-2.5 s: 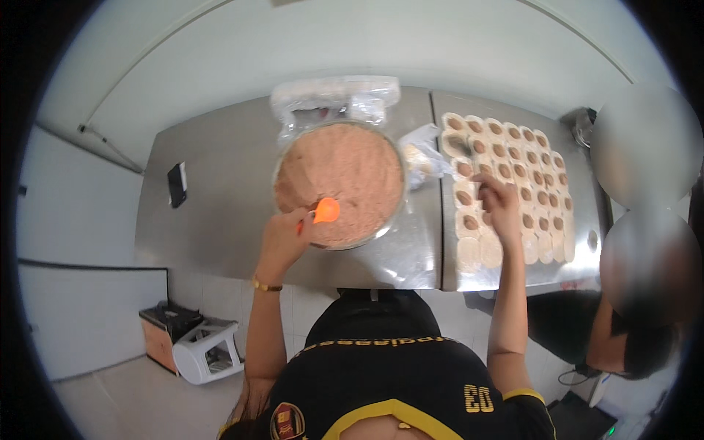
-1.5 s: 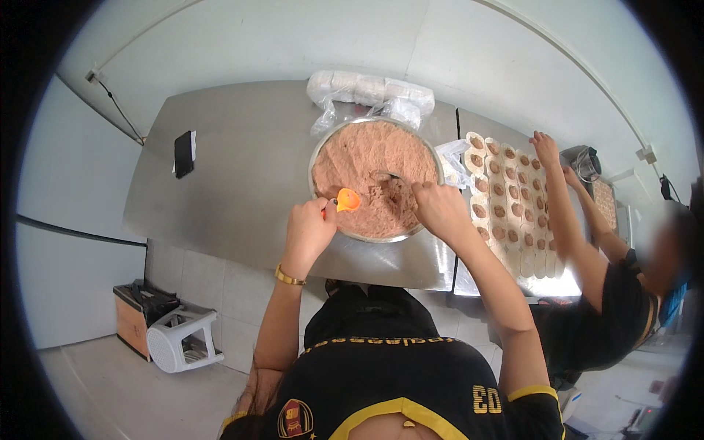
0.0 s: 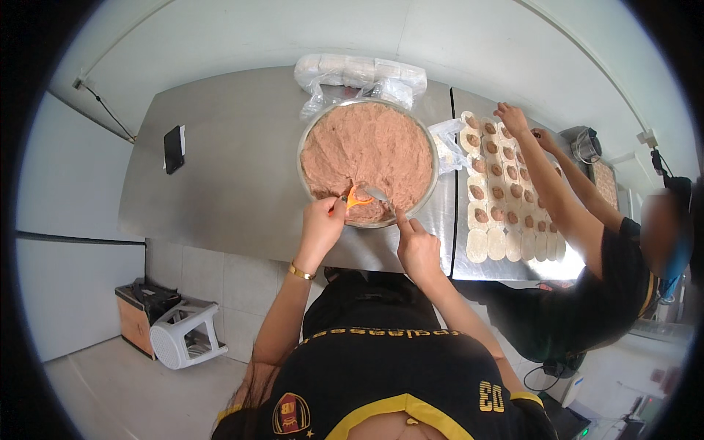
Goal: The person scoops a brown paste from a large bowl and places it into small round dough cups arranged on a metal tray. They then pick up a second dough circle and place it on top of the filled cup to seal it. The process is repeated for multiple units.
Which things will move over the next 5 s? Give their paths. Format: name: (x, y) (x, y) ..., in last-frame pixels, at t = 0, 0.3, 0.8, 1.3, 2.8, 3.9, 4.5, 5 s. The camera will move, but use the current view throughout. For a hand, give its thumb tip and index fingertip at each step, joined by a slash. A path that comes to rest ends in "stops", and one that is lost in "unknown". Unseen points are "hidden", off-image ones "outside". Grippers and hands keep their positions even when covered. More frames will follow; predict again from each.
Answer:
orange measuring scoop: (353, 200) (353, 201) (355, 204) (355, 202) (352, 196) (356, 183) (368, 187) (339, 193)
metal spoon: (386, 202) (384, 203) (383, 204) (380, 206) (383, 198) (389, 185) (431, 198) (601, 247)
left hand: (343, 200)/(342, 212) (343, 201)/(342, 212) (344, 203)/(342, 215) (343, 201)/(344, 213) (339, 192)/(340, 207) (347, 188)/(340, 196) (355, 196)/(349, 200) (327, 201)/(324, 207)
right hand: (402, 241)/(399, 205) (399, 242)/(396, 206) (400, 238)/(396, 205) (394, 242)/(394, 209) (402, 230)/(396, 201) (423, 212)/(411, 186) (447, 214)/(434, 212) (586, 256)/(584, 255)

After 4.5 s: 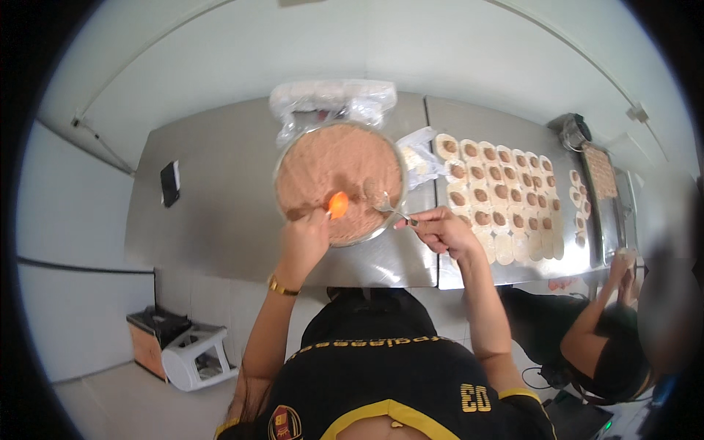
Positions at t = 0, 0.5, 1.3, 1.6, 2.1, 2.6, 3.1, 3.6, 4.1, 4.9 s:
orange measuring scoop: (334, 208) (310, 217) (315, 219) (303, 220) (299, 215) (312, 204) stops
metal spoon: (396, 211) (598, 234) (399, 127) (316, 129) (340, 167) (343, 209) (347, 205) (341, 205) (351, 212) (352, 197)
left hand: (323, 218)/(318, 222) (299, 226)/(298, 231) (307, 233)/(304, 234) (293, 233)/(301, 236) (294, 225)/(296, 233) (306, 208)/(309, 216) (307, 212)/(313, 219) (307, 213)/(311, 220) (303, 216)/(307, 225) (308, 211)/(307, 214)
right hand: (414, 225)/(402, 224) (583, 246)/(582, 244) (418, 137)/(406, 130) (334, 130)/(336, 131) (370, 173)/(363, 168) (365, 235)/(356, 208) (370, 233)/(358, 203) (367, 235)/(357, 202) (370, 229)/(359, 207) (377, 225)/(369, 206)

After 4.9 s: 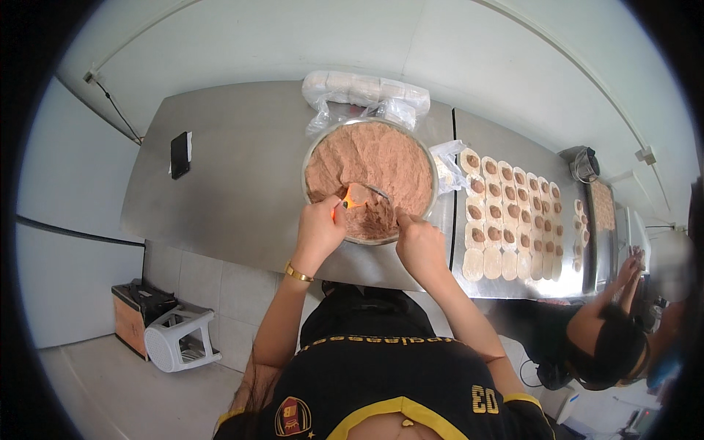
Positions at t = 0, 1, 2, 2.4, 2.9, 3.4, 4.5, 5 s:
metal spoon: (386, 197) (391, 199) (514, 257) (422, 145) (403, 147) (387, 187) (395, 199) (380, 207)
left hand: (340, 205)/(338, 207) (352, 208)/(346, 211) (338, 212)/(335, 212) (329, 211)/(326, 214) (332, 212)/(328, 218) (344, 207)/(345, 214) stops
right hand: (408, 229)/(401, 209) (411, 223)/(406, 205) (511, 277)/(514, 267) (439, 160)/(438, 160) (417, 160)/(419, 161) (407, 217)/(400, 192) (414, 231)/(405, 207) (403, 235)/(392, 207)

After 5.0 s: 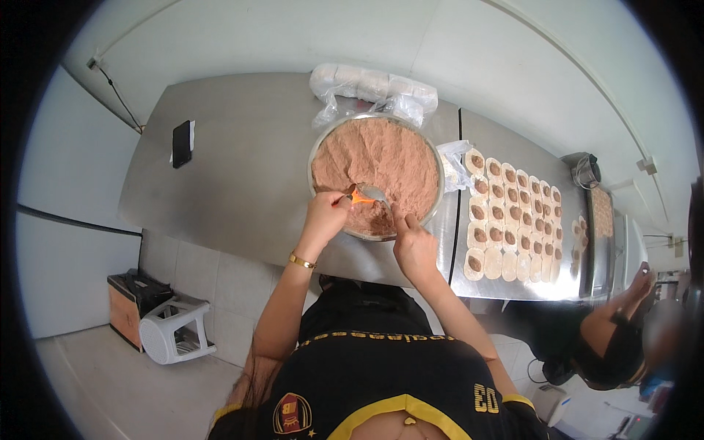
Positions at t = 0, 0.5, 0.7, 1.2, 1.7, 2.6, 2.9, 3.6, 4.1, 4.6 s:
metal spoon: (386, 202) (386, 203) (383, 205) (396, 210) (396, 197) (399, 197) (386, 203) (397, 208) (431, 223) (514, 273)
left hand: (347, 200)/(349, 208) (347, 203)/(349, 212) (347, 201)/(351, 211) (350, 207)/(348, 217) (348, 196)/(351, 205) (345, 202)/(344, 206) (343, 202)/(341, 206) (352, 207)/(346, 210) (343, 194)/(339, 199) (337, 197)/(332, 201)
right hand: (407, 232)/(398, 203) (402, 237)/(400, 204) (400, 239)/(395, 204) (407, 220)/(400, 213) (415, 234)/(410, 203) (419, 224)/(411, 208) (411, 232)/(400, 207) (414, 220)/(403, 219) (445, 246)/(438, 241) (509, 293)/(510, 288)

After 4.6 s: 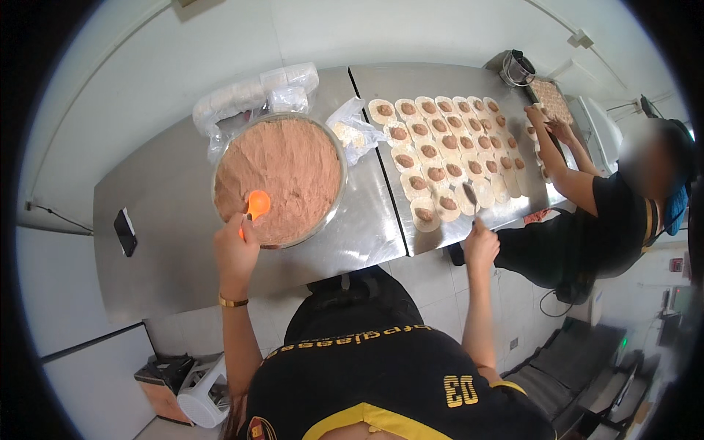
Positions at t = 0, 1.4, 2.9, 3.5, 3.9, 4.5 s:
orange measuring scoop: (254, 209) (255, 215) (260, 213) (275, 220) (266, 206) (264, 209)
metal spoon: (474, 206) (274, 185) (282, 207) (308, 213) (298, 190) (306, 195)
left hand: (246, 221)/(245, 226) (245, 222)/(250, 229) (250, 218)/(259, 228) (264, 224)/(264, 228) (255, 212)/(260, 219) (254, 217)/(261, 230)
right hand: (477, 229)/(478, 223) (298, 190)/(294, 179) (314, 234)/(294, 203) (318, 214)/(308, 208) (331, 219)/(316, 194) (331, 209)/(314, 191)

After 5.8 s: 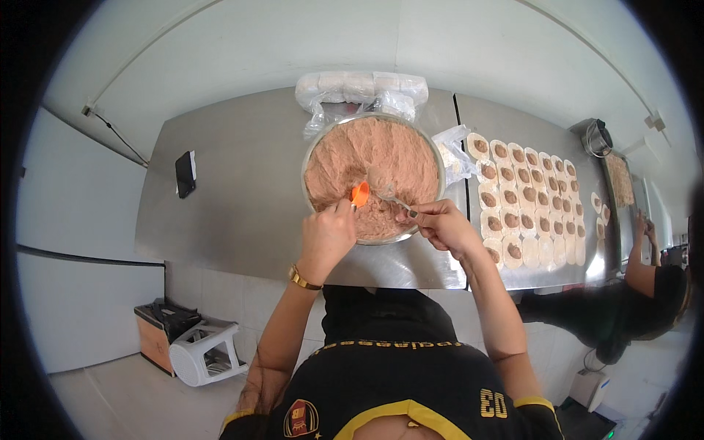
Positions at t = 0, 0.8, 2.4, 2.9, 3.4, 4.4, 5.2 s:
orange measuring scoop: (357, 198) (344, 190) (342, 206) (352, 198) (351, 199) (345, 200) (353, 190)
metal spoon: (398, 202) (575, 254) (395, 181) (377, 201) (375, 205) (382, 209) (382, 191)
left hand: (350, 211)/(344, 216) (333, 201)/(330, 204) (329, 208)/(326, 217) (341, 198)/(342, 210) (339, 198)/(341, 210) (331, 201)/(335, 213) (343, 192)/(341, 198)
right hand: (413, 223)/(402, 220) (560, 278)/(565, 270) (412, 199)/(413, 191) (389, 238)/(393, 212) (393, 242)/(391, 211) (395, 237)/(392, 212) (404, 233)/(399, 210)

